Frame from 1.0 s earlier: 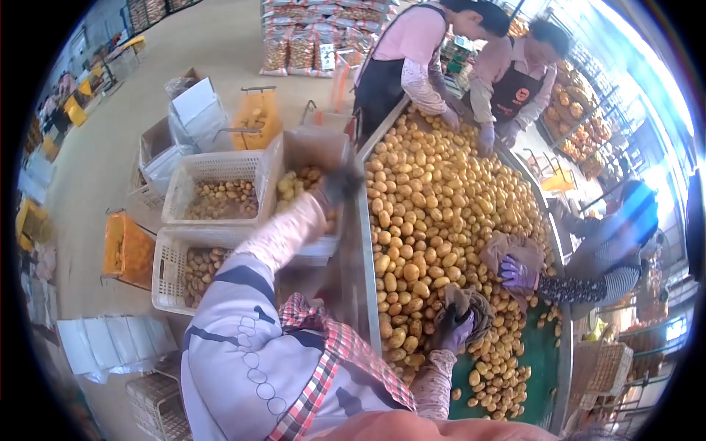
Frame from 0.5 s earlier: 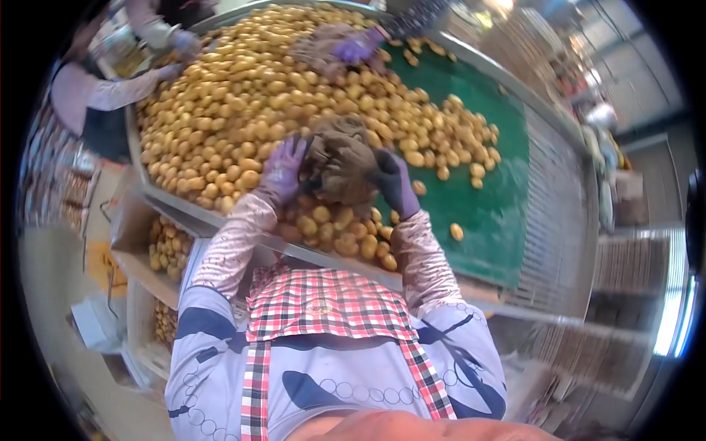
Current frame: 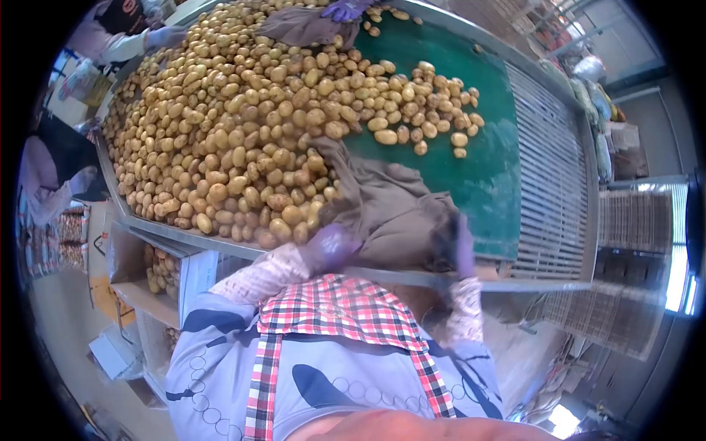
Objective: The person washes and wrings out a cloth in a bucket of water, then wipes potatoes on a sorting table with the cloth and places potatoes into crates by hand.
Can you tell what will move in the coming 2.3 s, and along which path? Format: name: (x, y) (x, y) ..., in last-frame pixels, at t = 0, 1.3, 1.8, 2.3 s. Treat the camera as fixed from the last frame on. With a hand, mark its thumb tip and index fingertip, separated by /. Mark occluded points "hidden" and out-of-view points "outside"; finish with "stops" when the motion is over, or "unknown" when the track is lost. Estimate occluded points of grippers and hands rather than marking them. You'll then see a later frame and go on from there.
brown wiping cloth: (388, 212) (218, 70) (252, 126) (473, 148)
left hand: (350, 256)/(358, 245) (194, 100)/(192, 89) (239, 161)/(235, 149) (407, 140)/(408, 132)
right hand: (440, 231)/(454, 216) (200, 73)/(215, 58) (279, 121)/(276, 126) (510, 134)/(505, 129)

